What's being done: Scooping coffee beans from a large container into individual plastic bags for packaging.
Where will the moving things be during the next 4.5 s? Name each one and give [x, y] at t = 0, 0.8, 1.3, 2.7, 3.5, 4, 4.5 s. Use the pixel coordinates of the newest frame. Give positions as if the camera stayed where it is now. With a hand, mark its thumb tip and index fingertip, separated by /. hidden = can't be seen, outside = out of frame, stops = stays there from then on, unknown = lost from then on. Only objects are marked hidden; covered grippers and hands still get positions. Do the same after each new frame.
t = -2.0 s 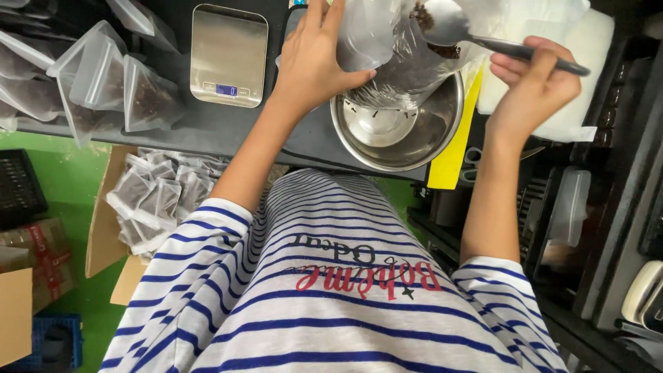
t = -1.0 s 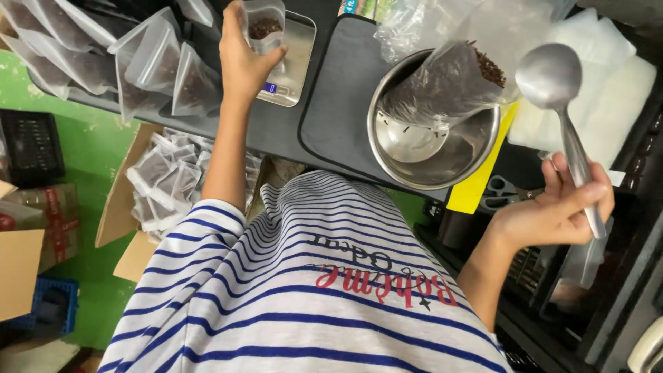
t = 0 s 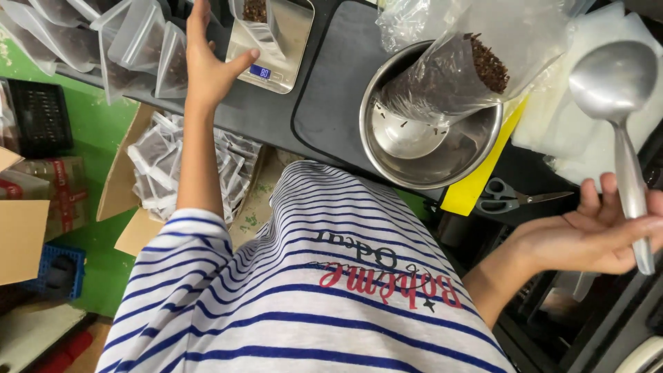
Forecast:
metal spoon: [624, 145] [520, 84] stops
small frosted zip pouch: [257, 21] [340, 122] [337, 146] [235, 201] [230, 158] hidden hidden
small frosted zip pouch: hidden hidden hidden hidden hidden [622, 47] [604, 78]
left hand: [253, 51]/outside [351, 137]/[331, 91] [330, 159]/[343, 121] [252, 230]/[209, 176] [220, 159]/[230, 164] [291, 183]/[289, 186] [299, 140]/[302, 134]
right hand: [656, 225]/[657, 197] [381, 143]/[401, 100] [334, 178]/[337, 122] [240, 182]/[251, 179] [339, 172]/[338, 174] [612, 70]/[625, 65] [574, 98]/[576, 97]

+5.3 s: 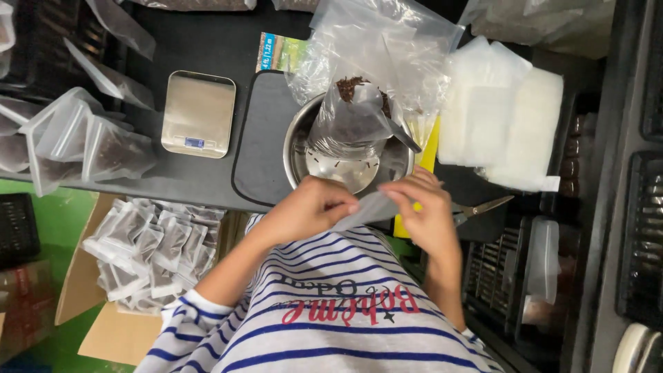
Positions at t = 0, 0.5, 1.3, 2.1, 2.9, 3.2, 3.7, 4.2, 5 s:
metal spoon: [390, 123] [390, 123] [390, 123] [390, 123] [390, 123] [390, 123] [390, 123] [390, 123] [409, 119]
small frosted zip pouch: [368, 210] [264, 206] [267, 173] [289, 152] [305, 153] [307, 155] [303, 165] [303, 176] [331, 166]
left hand: [358, 208]/[363, 213] [302, 223]/[297, 223] [286, 185]/[271, 195] [243, 152]/[227, 135] [260, 144]/[245, 133] [256, 145]/[254, 145] [253, 159]/[251, 164] [321, 199]/[304, 147] [308, 139]/[333, 135]
right hand: [387, 188]/[380, 188] [290, 239]/[302, 231] [297, 185]/[306, 196] [319, 193]/[326, 157] [326, 194]/[336, 155] [325, 194]/[336, 156] [336, 205]/[341, 161] [409, 156]/[441, 153] [428, 104]/[415, 113]

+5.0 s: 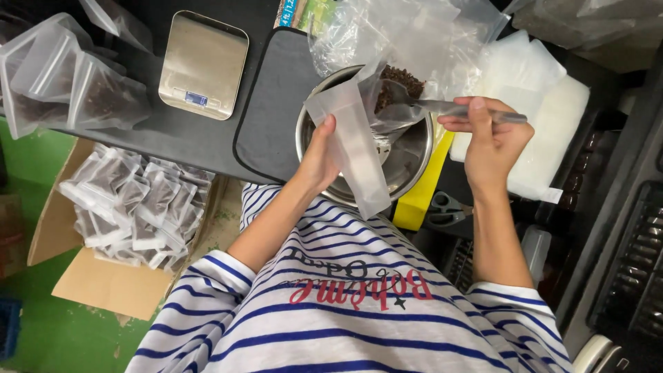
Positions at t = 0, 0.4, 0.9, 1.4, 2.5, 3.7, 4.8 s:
metal spoon: [445, 108] [458, 80] [489, 64] [466, 105] [459, 85] [440, 77] [476, 66]
small frosted zip pouch: [350, 145] [331, 141] [317, 87] [347, 74] [364, 121] [355, 128] [358, 105]
left hand: [332, 113]/[356, 110] [330, 124]/[332, 107] [349, 114]/[329, 37] [387, 100]/[363, 16] [389, 153]/[364, 105] [382, 158]/[329, 84] [373, 141]/[355, 64]
right hand: [478, 98]/[458, 104] [503, 67]/[485, 73] [546, 46]/[524, 57] [499, 111]/[481, 100] [510, 69]/[486, 80] [452, 75]/[439, 80] [527, 50]/[504, 57]

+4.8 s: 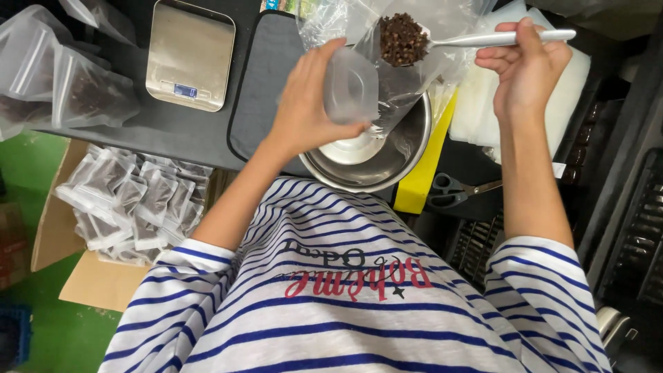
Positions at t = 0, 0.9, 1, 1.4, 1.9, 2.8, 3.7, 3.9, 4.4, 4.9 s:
metal spoon: [471, 40] [501, 32] [461, 33] [440, 59] [469, 44] [492, 55] [459, 46] [483, 42] [485, 80] [549, 97]
small frosted zip pouch: [349, 88] [347, 78] [344, 95] [361, 110] [344, 89] [365, 69] [354, 102] [349, 93] [356, 78] [190, 41]
left hand: [368, 125]/[344, 45] [370, 114]/[340, 37] [370, 126]/[338, 58] [385, 137]/[354, 81] [369, 117]/[336, 52] [392, 98]/[367, 18] [380, 128]/[350, 72] [377, 127]/[339, 51] [384, 100]/[344, 33] [222, 43]/[139, 6]
right hand: [524, 19]/[500, 29] [550, 30]/[503, 57] [480, 27]/[466, 32] [462, 44]/[442, 56] [518, 22]/[493, 33] [546, 38]/[514, 48] [502, 25]/[478, 34] [541, 25]/[518, 34] [554, 83]/[532, 85] [597, 154]/[585, 122]

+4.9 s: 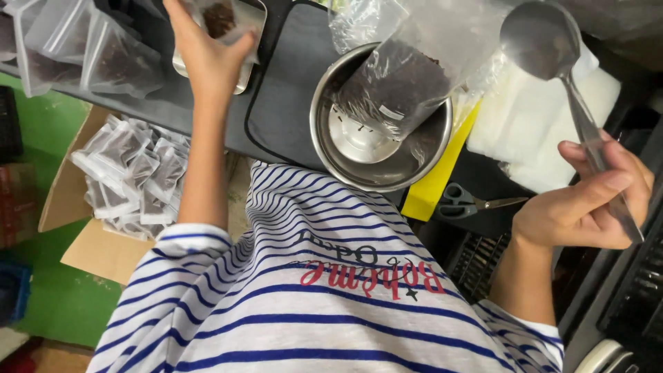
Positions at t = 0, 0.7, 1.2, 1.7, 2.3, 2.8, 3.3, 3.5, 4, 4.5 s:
metal spoon: [580, 114] [476, 47] [488, 75] [532, 61] outside [419, 27] [488, 65] [475, 61] [456, 83] [456, 83]
small frosted zip pouch: [223, 23] [216, 33] [216, 33] [216, 33] [216, 33] [216, 33] [216, 33] [216, 33] [279, 55] [339, 137]
left hand: [254, 28]/outside [403, 126]/[372, 49] [398, 117]/[365, 54] [382, 128]/[339, 65] [294, 140]/[224, 110] [253, 141]/[179, 125] [200, 75]/[123, 55] [203, 42]/[134, 20] [305, 80]/[261, 21] [354, 160]/[322, 114]
right hand: [625, 176]/[615, 144] [490, 42]/[474, 63] [527, 60]/[500, 75] [605, 68]/[573, 66] outside [339, 55]/[320, 30] [533, 65]/[511, 65] [507, 67]/[516, 54] [411, 154]/[428, 136] [328, 170]/[353, 108]

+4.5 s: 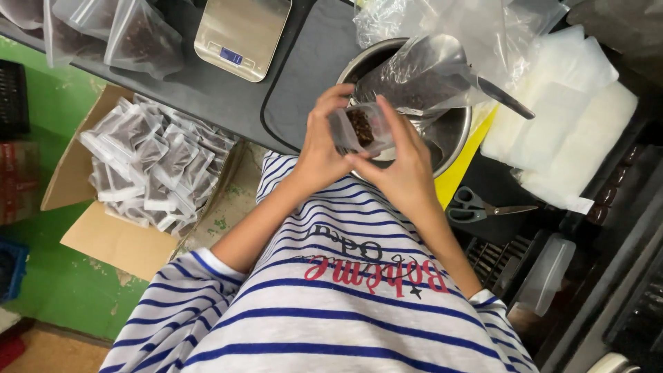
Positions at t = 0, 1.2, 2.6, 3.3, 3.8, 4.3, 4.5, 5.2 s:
small frosted zip pouch: hidden hidden [496, 186] [364, 141] [345, 137] [358, 114] [347, 97] [380, 95]
left hand: [375, 151]/[347, 103] [353, 108]/[347, 111] [360, 77]/[371, 51] [382, 182]/[365, 180] [379, 156]/[363, 163] [351, 138]/[336, 147] [360, 136]/[346, 152] [339, 78]/[319, 37]
right hand: [348, 160]/[381, 97] [390, 147]/[401, 139] [527, 170]/[517, 173] [346, 206]/[370, 185] [385, 153]/[389, 173] [383, 138]/[391, 158] [376, 150]/[388, 169] [391, 154]/[421, 113]

